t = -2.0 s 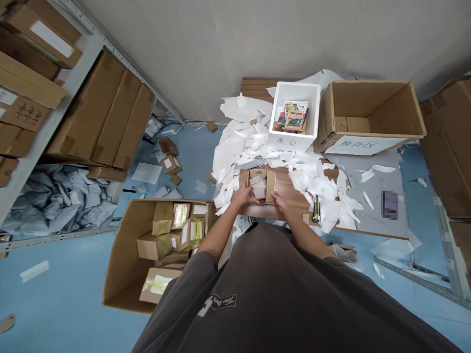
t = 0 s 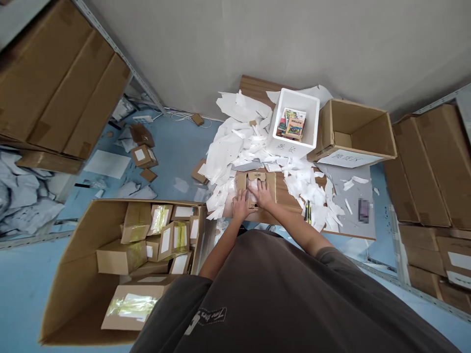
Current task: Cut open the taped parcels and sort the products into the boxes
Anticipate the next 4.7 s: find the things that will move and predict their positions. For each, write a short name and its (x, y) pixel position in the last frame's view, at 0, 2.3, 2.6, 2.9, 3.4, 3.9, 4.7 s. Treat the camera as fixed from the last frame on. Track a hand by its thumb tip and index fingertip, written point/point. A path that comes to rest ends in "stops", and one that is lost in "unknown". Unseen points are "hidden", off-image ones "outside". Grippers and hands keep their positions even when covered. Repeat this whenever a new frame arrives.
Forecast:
small open cardboard box: (255, 190) (238, 186) stops
pink product box: hidden (280, 202) (282, 202) (283, 202) (295, 200) (311, 193) (315, 194)
white foam wrapping sheet: (252, 186) (269, 193) (273, 199) stops
left hand: (257, 208)/(246, 190) (278, 202)/(275, 195) (275, 203)/(275, 198) (276, 206)/(277, 198) (289, 207)/(284, 194) (302, 199)/(296, 182) (310, 201)/(305, 178)
right hand: (255, 202)/(248, 186) (288, 200)/(285, 199) (296, 196)/(287, 198) (301, 198)/(289, 199) (302, 204)/(298, 197) (322, 203)/(319, 190) (323, 202)/(318, 190)

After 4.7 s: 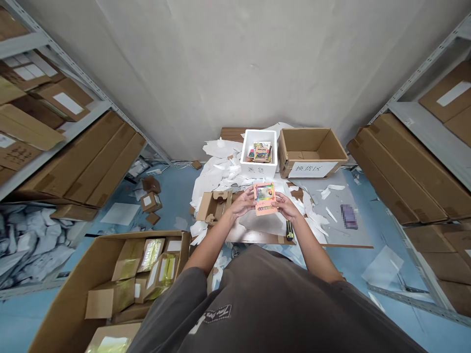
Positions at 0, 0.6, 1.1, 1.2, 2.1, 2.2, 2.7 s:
pink product box: (265, 198) (267, 187) (271, 190) (275, 188) (274, 179) (269, 171) (260, 149)
left hand: (257, 204)/(258, 187) (266, 195)/(261, 180) (266, 193)/(263, 183) (269, 193)/(265, 183) (273, 185)/(267, 170) (266, 173)/(261, 161) (254, 143)/(252, 140)
right hand: (271, 204)/(270, 195) (268, 199)/(270, 185) (282, 200)/(283, 187) (285, 197)/(286, 185) (285, 184)/(285, 175) (279, 172)/(279, 165) (263, 144)/(265, 142)

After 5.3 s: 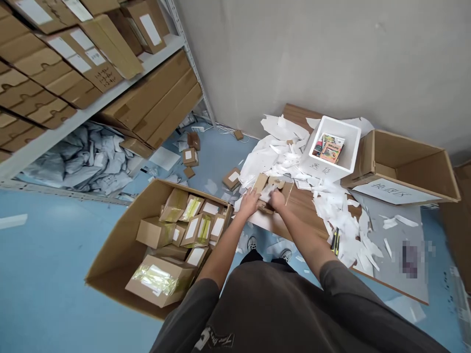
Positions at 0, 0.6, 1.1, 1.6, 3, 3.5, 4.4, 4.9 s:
small open cardboard box: (269, 193) (279, 205) (346, 222) outside hidden hidden hidden hidden
white foam wrapping sheet: (269, 190) (277, 204) (339, 218) outside hidden hidden hidden hidden
small parcel with yellow tape: hidden hidden hidden hidden hidden hidden (202, 227) (212, 234)
left hand: (257, 206)/(261, 197) (264, 215)/(267, 215) (327, 236)/(330, 237) outside (295, 248)/(297, 233) (209, 264)/(196, 252) (213, 240)/(198, 231) (215, 248)/(201, 233)
right hand: (270, 201)/(270, 197) (274, 227)/(279, 219) (343, 247)/(344, 244) outside (328, 252)/(330, 234) (223, 244)/(212, 228) (213, 230)/(194, 222) (225, 234)/(205, 229)

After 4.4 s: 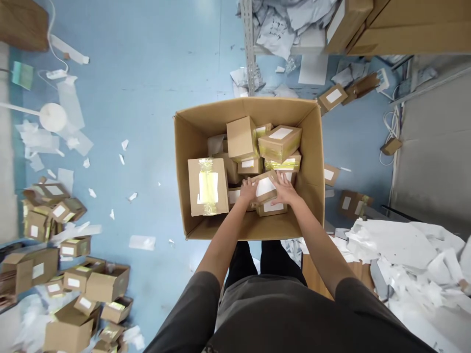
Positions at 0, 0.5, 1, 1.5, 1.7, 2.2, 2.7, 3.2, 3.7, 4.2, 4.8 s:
small parcel with yellow tape: (266, 186) (263, 202) (257, 220) (286, 286) (318, 318) (325, 330) (330, 331) (347, 336) (342, 328) outside outside
left hand: (257, 206)/(257, 180) (251, 215)/(260, 190) (242, 234)/(255, 209) (259, 284)/(296, 280) (286, 308)/(334, 320) (311, 321)/(332, 319) (315, 327)/(336, 322) (334, 340)/(354, 332) (317, 318)/(344, 330) outside/(382, 349) (343, 347)/outside
right hand: (270, 205)/(268, 175) (270, 217)/(264, 190) (269, 238)/(261, 207) (281, 301)/(303, 284) (300, 330)/(334, 321) (309, 335)/(336, 328) (313, 336)/(339, 332) (347, 349)/(344, 331) (317, 332)/(336, 328) outside outside

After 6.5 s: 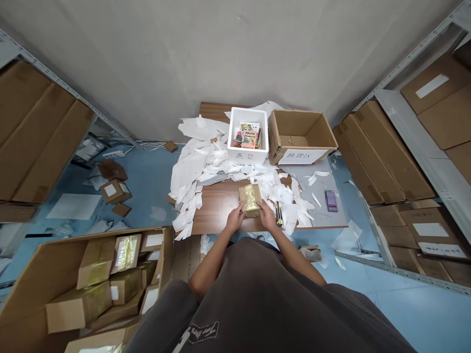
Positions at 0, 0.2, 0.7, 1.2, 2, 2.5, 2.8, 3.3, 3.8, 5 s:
small parcel with yellow tape: (250, 199) (248, 204) (243, 203) (243, 201) (244, 201) (243, 202) (243, 201) (244, 202) (246, 202) (239, 206)
yellow and black utility knife: (279, 213) (279, 213) (279, 213) (277, 211) (249, 191) (246, 194) (245, 196) (246, 199) hidden (257, 194)
left hand: (245, 213)/(243, 201) (242, 202)/(236, 189) (236, 216)/(236, 191) (240, 213)/(234, 189) (245, 216)/(237, 189) (244, 215)/(238, 192) (242, 215)/(239, 191) (245, 215)/(240, 192) (244, 215)/(240, 191) (245, 219)/(248, 208)
right hand: (260, 210)/(256, 201) (256, 196)/(254, 186) (264, 213)/(263, 200) (278, 217)/(280, 216) (250, 199)/(250, 193) unknown

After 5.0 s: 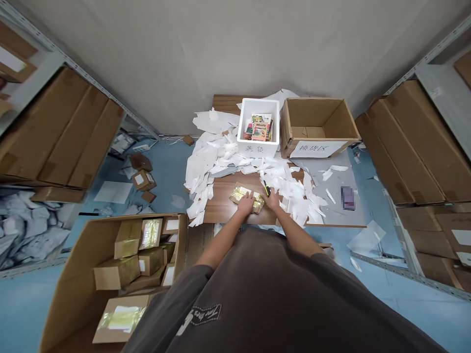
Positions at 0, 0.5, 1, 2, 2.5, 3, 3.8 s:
yellow and black utility knife: (266, 187) (263, 208) hidden hidden (269, 181) (271, 197) (263, 202)
left hand: (252, 211)/(256, 200) (252, 211)/(255, 198) (253, 204)/(257, 189) (254, 199)/(253, 188) (244, 206)/(242, 194) (247, 204)/(253, 202) (250, 214)/(251, 202)
right hand: (262, 196)/(267, 191) (261, 212)/(268, 215) unknown

